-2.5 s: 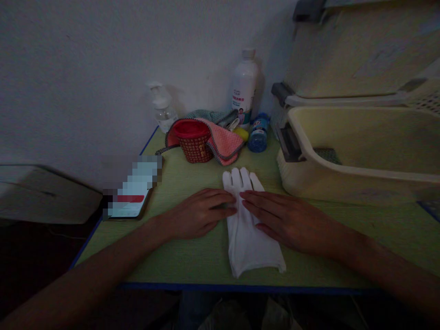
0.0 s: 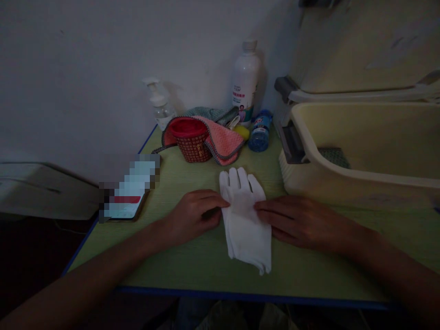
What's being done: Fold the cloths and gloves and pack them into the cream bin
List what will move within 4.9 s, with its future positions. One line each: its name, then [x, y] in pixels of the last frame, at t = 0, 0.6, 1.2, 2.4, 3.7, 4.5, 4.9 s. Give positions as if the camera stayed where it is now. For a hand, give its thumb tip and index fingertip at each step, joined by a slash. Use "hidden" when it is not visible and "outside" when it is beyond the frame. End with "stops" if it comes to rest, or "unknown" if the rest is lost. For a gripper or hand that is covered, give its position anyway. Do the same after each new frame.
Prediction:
white cotton gloves: [246, 221] [248, 224] [247, 222] [246, 214] [245, 205] stops
left hand: [219, 207]/[231, 207] [226, 218]/[231, 216] [231, 220]/[231, 215] [229, 218]/[226, 226] [229, 189]/[224, 174] [226, 192]/[229, 175] [229, 190]/[239, 186]
right hand: [269, 218]/[257, 216] [265, 210]/[256, 213] [268, 212]/[257, 212] [259, 218]/[258, 221] [267, 201]/[265, 211] [258, 205]/[244, 184] [256, 203]/[243, 184]

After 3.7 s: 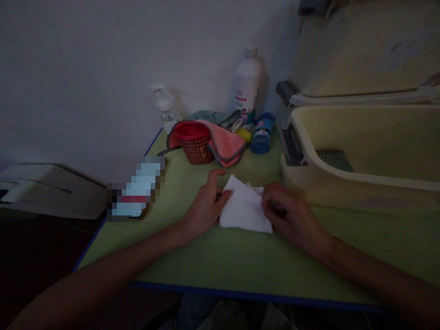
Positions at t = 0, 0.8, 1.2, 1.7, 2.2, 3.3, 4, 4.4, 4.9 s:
left hand: [230, 190]/[226, 176] [227, 193]/[230, 177] [230, 192]/[241, 187] [251, 218]/[254, 195] [249, 240]/[255, 195] [250, 239]/[255, 203] [244, 232]/[242, 192] [243, 232]/[243, 193] [233, 205]/[237, 198]
right hand: [267, 202]/[265, 212] [259, 206]/[246, 186] [257, 205]/[244, 185] [259, 205]/[244, 188] [260, 204]/[248, 193] [257, 211]/[236, 200] [242, 218]/[244, 185] [253, 224]/[241, 204] [259, 208]/[249, 202]

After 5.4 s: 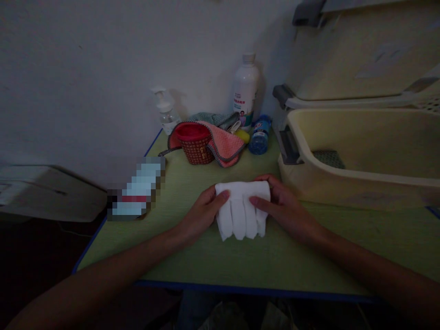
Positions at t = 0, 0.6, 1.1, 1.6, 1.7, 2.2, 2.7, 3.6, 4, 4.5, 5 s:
white cotton gloves: [242, 208] [247, 196] [245, 199] [241, 198] [239, 198] [239, 199] [243, 203] [244, 216] [246, 219] [244, 213] [226, 185]
left hand: [235, 191]/[234, 195] [234, 199]/[221, 190] [230, 193]/[224, 193] [224, 188]/[217, 191] [223, 187]/[216, 190] [222, 189]/[215, 191] [230, 192]/[215, 182] [246, 214]/[232, 186] [248, 212]/[233, 187] [246, 205]/[230, 184] [226, 178]/[219, 173]
right hand: [249, 196]/[253, 186] [252, 194]/[259, 184] [250, 196]/[258, 185] [265, 205]/[258, 181] [258, 201]/[257, 182] [252, 193]/[255, 184] [260, 182]/[258, 189] [242, 220]/[244, 211] [248, 223]/[246, 210] [247, 216]/[247, 202] [243, 208]/[249, 205]

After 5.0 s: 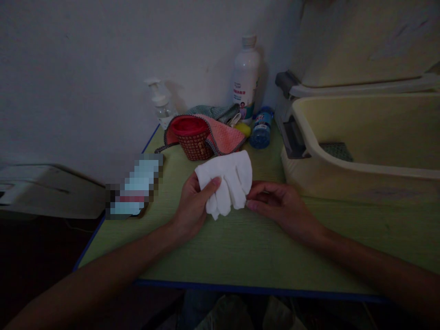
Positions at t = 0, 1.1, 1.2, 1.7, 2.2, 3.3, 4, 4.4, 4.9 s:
white cotton gloves: [225, 182] [232, 190] [231, 190] [231, 191] [229, 189] [242, 215] [242, 205] [244, 212] [243, 202]
left hand: [226, 175]/[218, 169] [233, 186]/[231, 177] [231, 186]/[231, 176] [231, 185]/[229, 175] [228, 183]/[230, 176] [243, 208]/[235, 198] [237, 206]/[235, 194] [239, 209]/[235, 200] [239, 204]/[225, 179]
right hand: [244, 206]/[251, 203] [246, 193]/[254, 203] [249, 191]/[252, 198] [252, 198]/[251, 195] [245, 203]/[250, 201] [247, 211]/[256, 209] [247, 197]/[252, 206] [248, 215]/[238, 206] [248, 203]/[238, 191]

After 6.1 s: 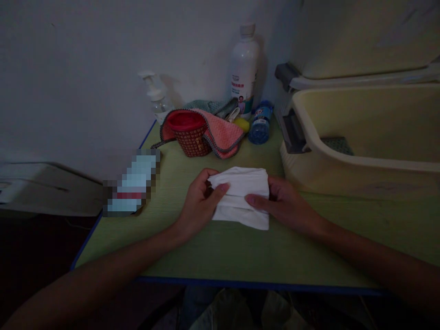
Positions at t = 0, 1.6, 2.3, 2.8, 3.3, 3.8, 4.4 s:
white cotton gloves: [241, 196] [251, 231] [238, 206] [250, 215] [252, 208] [250, 207] [254, 211]
left hand: [234, 182]/[220, 182] [271, 257]/[264, 252] [261, 220]/[256, 210] [278, 247]/[263, 231] [275, 245]/[255, 232] [273, 240]/[260, 228] [265, 248]/[267, 231]
right hand: [243, 199]/[236, 186] [254, 204]/[236, 199] [241, 228]/[236, 194] [241, 237]/[225, 204] [248, 199]/[244, 197] [252, 189]/[246, 187] [258, 206]/[254, 195]

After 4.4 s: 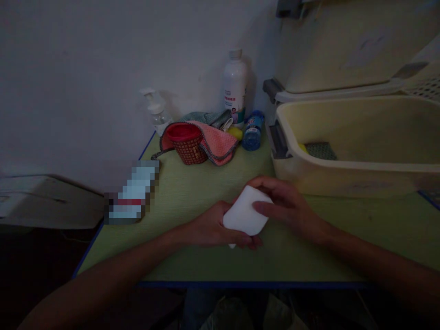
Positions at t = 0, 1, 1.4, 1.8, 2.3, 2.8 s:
white cotton gloves: [246, 213] [250, 221] [252, 228] [253, 207] [239, 218] [242, 208]
left hand: [258, 246]/[260, 232] [257, 257]/[261, 252] [255, 264]/[266, 270] [255, 229]/[256, 224] [228, 228]/[229, 233] [222, 212]/[213, 227]
right hand: [249, 207]/[245, 198] [244, 196]/[253, 213] [240, 194]/[250, 214] [255, 176]/[258, 193] [247, 229]/[246, 224] [250, 210]/[256, 218]

